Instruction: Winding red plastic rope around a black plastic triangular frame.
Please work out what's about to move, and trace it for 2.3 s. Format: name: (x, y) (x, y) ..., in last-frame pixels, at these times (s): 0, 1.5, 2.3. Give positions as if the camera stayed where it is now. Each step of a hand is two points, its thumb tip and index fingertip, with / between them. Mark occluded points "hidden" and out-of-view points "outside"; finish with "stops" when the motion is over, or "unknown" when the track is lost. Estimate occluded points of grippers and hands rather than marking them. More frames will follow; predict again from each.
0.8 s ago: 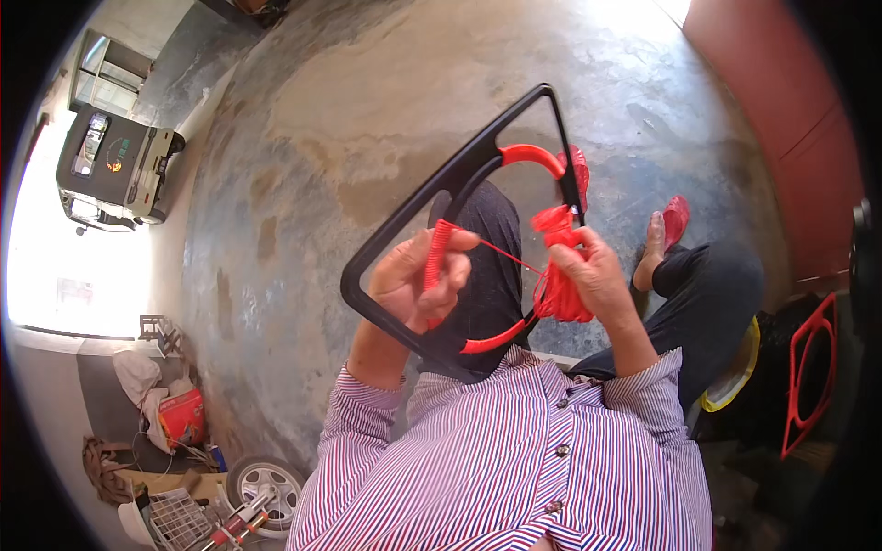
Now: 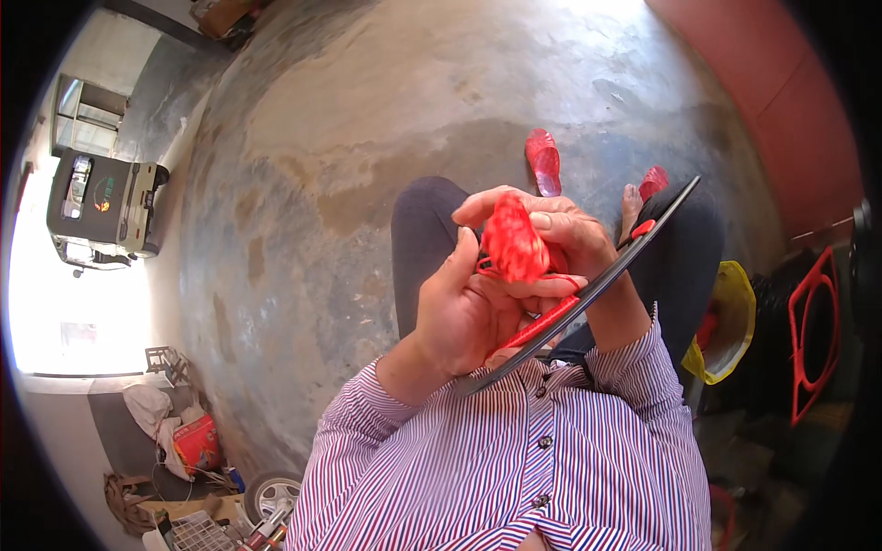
black plastic triangular frame: (586, 296) (455, 234) (451, 227)
bundle of red plastic rope: (514, 242) (617, 239) (530, 255)
left hand: (461, 226)/(569, 255) (432, 271)/(452, 198) (415, 253)/(449, 226)
right hand: (543, 222)/(493, 225) (660, 184)/(608, 170) (507, 260)/(518, 252)

